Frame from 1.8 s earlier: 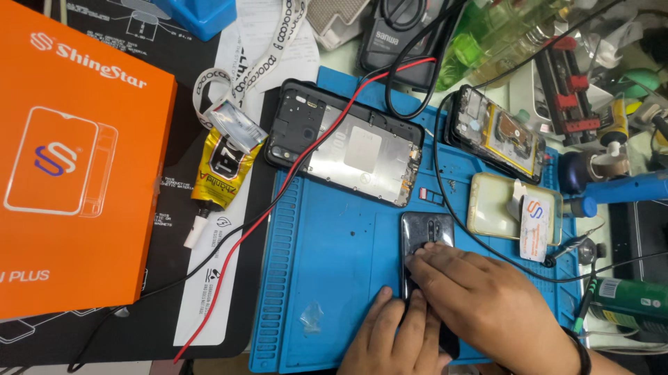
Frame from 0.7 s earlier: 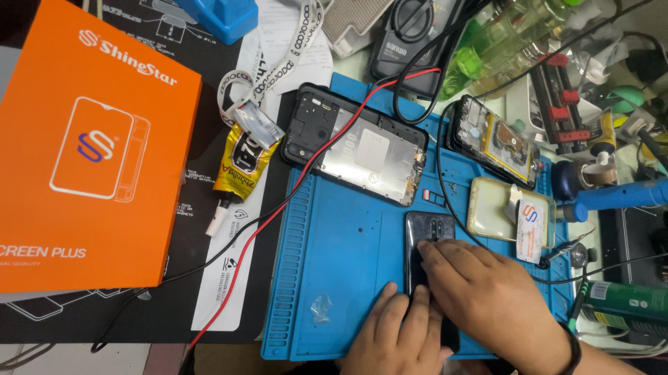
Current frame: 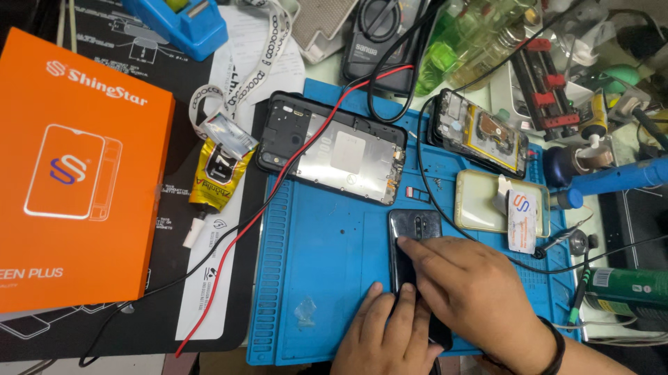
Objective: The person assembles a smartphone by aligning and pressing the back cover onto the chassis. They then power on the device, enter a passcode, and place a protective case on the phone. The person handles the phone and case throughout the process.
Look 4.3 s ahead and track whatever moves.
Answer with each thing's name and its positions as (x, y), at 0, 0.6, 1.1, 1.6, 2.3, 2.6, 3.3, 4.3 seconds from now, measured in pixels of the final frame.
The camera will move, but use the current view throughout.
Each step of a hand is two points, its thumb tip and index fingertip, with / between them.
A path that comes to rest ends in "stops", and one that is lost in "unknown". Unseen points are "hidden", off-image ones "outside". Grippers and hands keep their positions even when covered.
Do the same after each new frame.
dark Oppo smartphone: (419, 277) (399, 276) (384, 262) (384, 264) (384, 254) (385, 249) (386, 240) (411, 333)
left hand: (440, 346)/(421, 303) (400, 354)/(381, 276) (371, 337)/(355, 254) (369, 334)/(363, 277) (368, 327)/(372, 281) (365, 328)/(366, 276) (383, 302)/(365, 242) (389, 312)/(388, 287)
right hand: (420, 275)/(403, 239) (417, 321)/(421, 285) (389, 334)/(391, 293) (411, 335)/(406, 288) (408, 320)/(406, 279) (407, 294)/(410, 266) (388, 256)/(392, 233) (435, 333)/(449, 311)

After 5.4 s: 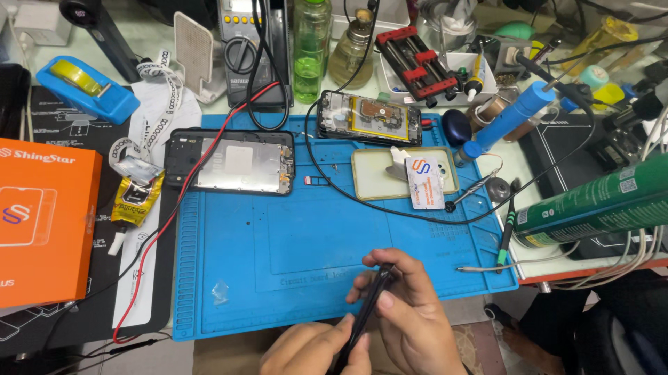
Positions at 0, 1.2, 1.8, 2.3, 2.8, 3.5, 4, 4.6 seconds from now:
dark Oppo smartphone: (361, 318) (371, 328) (362, 331) (357, 328) (349, 325) (354, 340) (359, 352) (112, 369)
left hand: (358, 336)/(349, 321) (365, 347)/(352, 334) (352, 345)/(341, 331) (347, 347)/(339, 328) (339, 342)/(333, 322) (345, 355)/(340, 334) outside/(301, 347) (142, 367)/(155, 328)
right hand: (384, 300)/(381, 258) (394, 295)/(380, 278) (375, 308)/(373, 272) (368, 308)/(367, 271) (350, 327)/(359, 267) (364, 328)/(371, 307) (389, 362)/(411, 324) (293, 328)/(286, 306)

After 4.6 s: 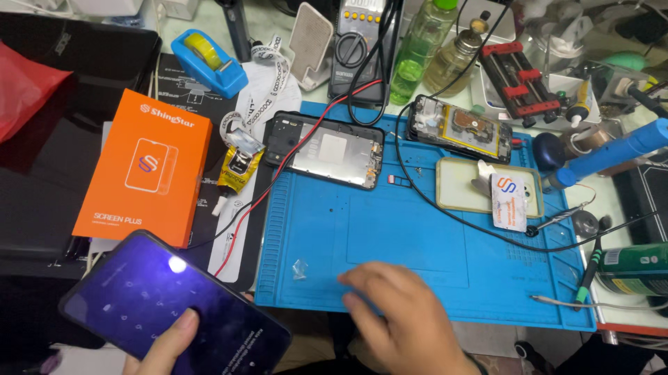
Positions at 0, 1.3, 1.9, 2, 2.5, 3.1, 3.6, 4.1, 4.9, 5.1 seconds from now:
dark Oppo smartphone: (175, 310) (260, 231) (287, 237) (289, 237) (285, 242) (288, 239) (295, 240) (312, 242) (318, 243) (318, 242)
left hand: (201, 315)/(212, 283) (275, 244)/(269, 215) (303, 242)/(302, 215) (301, 242)/(302, 217) (303, 249)/(301, 221) (306, 248)/(305, 223) (317, 251)/(305, 219) (330, 252)/(319, 216) (339, 255)/(329, 224) (340, 253)/(322, 214)
right hand: (347, 310)/(343, 288) (573, 293)/(584, 283) (571, 290)/(577, 282) (579, 280)/(591, 278) (586, 279)/(594, 267) (552, 301)/(574, 275) (494, 256)/(517, 267) (406, 193)/(395, 183) (408, 196)/(399, 184) (404, 187)/(406, 184)

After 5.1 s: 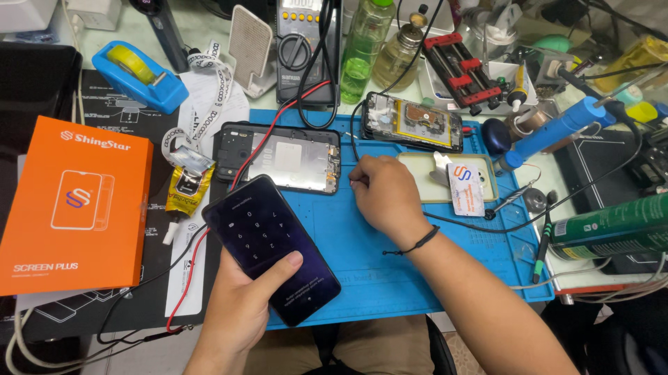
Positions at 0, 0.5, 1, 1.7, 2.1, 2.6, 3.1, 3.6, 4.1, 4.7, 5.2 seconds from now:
dark Oppo smartphone: (271, 250) (258, 249) (252, 253) (256, 257) (267, 260) (265, 264) (275, 277) (282, 272) (288, 273) (299, 275) (304, 269)
small SIM card tray: hidden hidden (312, 305) hidden hidden (325, 308) (327, 321) hidden hidden hidden hidden
left hand: (294, 258)/(272, 220) (269, 256)/(252, 215) (271, 259)/(250, 215) (274, 264)/(252, 215) (289, 269)/(268, 226) (287, 272)/(266, 223) (298, 287)/(276, 235) (304, 274)/(279, 240) (313, 277)/(287, 241) (323, 278)/(300, 245) (316, 285)/(265, 218)
right hand: (355, 182)/(356, 179) (349, 198)/(353, 191) (315, 307)/(316, 300) (317, 304)/(318, 299) (319, 307)/(321, 296) (345, 306)/(327, 297) (338, 320)/(326, 306) (337, 315)/(338, 295) (343, 318)/(343, 295) (351, 317)/(350, 286) (354, 300)/(361, 278)

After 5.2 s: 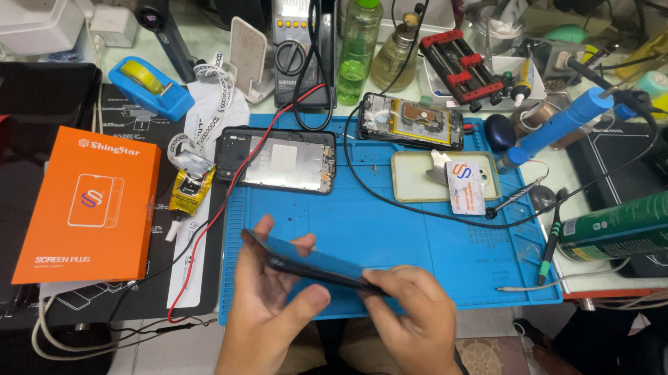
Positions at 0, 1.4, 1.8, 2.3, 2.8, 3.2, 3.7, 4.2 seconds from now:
dark Oppo smartphone: (313, 267) (312, 253) (307, 253) (308, 240) (330, 242) (324, 249) (328, 250) (339, 241)
left hand: (324, 282)/(276, 217) (271, 232)/(294, 205) (277, 231)/(304, 201) (282, 216)/(296, 196) (316, 236)/(319, 216) (314, 252)/(313, 228) (308, 251)/(307, 224) (331, 259)/(323, 216)
right hand: (363, 298)/(369, 277) (339, 299)/(313, 253) (322, 299)/(297, 244) (307, 276)/(319, 229) (364, 235)/(368, 214) (350, 243)/(357, 224) (357, 242)/(363, 220) (376, 221)/(381, 198)

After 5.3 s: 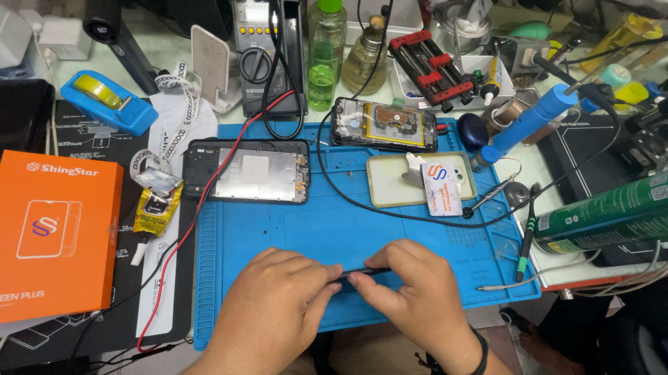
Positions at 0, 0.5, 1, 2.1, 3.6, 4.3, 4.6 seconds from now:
dark Oppo smartphone: (344, 276) (341, 272) (338, 273) (314, 273) (331, 250) (350, 273) (342, 265)
left hand: (334, 293)/(335, 275) (322, 284)/(319, 265) (327, 283)/(321, 275) (293, 286)/(290, 269) (316, 262)/(320, 230) (323, 278)/(321, 254) (316, 283)/(313, 244)
right hand: (353, 279)/(375, 269) (371, 272)/(373, 257) (344, 277)/(379, 268) (333, 275)/(348, 265) (367, 243)/(363, 205) (352, 280)/(372, 262) (351, 272)/(369, 250)

